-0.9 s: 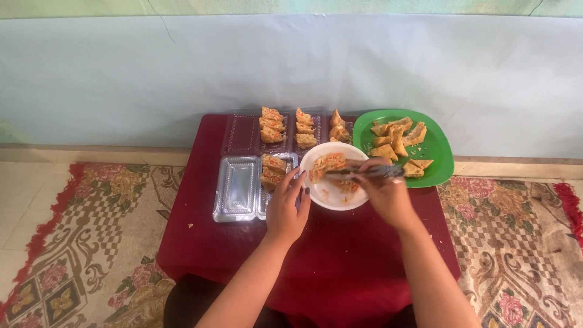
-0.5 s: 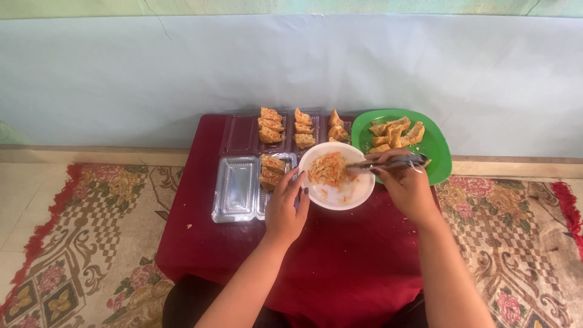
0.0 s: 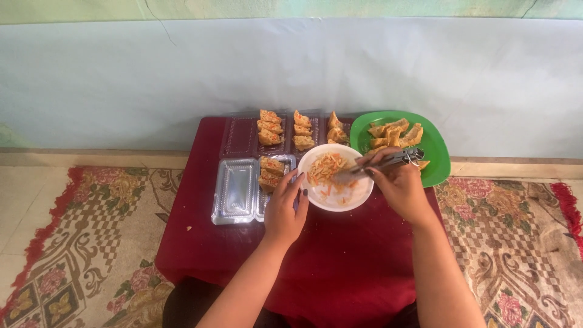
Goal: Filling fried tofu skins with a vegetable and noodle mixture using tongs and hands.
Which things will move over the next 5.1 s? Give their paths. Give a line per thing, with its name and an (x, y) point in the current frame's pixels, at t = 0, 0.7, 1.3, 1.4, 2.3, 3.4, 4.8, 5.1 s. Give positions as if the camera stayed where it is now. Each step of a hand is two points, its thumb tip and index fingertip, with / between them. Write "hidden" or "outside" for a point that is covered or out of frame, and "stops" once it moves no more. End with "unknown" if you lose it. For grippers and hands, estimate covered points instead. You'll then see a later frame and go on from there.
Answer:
metal tongs: (381, 164) (409, 137) (463, 142) (461, 141) (435, 139) (387, 146) stops
fried tofu skin piece: (412, 136) (412, 136) (412, 136) (412, 136) (369, 128) (309, 150) (318, 165) (320, 165)
left hand: (305, 193)/(305, 175) (305, 191)/(303, 170) (310, 157)/(309, 138) (312, 159)/(310, 138) (316, 168)/(310, 141) (307, 161)/(308, 141) (327, 170)/(322, 149) (328, 175)/(321, 145)
right hand: (365, 168)/(373, 164) (411, 131)/(420, 130) (462, 135)/(478, 133) (456, 133)/(471, 131) (439, 132)/(446, 135) (396, 140)/(401, 136) (401, 141)/(404, 136) (403, 140)/(406, 137)

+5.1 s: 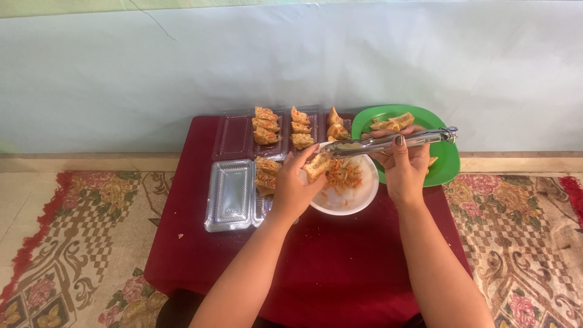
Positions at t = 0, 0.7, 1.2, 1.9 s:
metal tongs: (391, 143) (384, 154) stops
right hand: (405, 137)/(408, 133) (382, 151)/(394, 146) (368, 162)/(389, 153) (368, 156)/(387, 152)

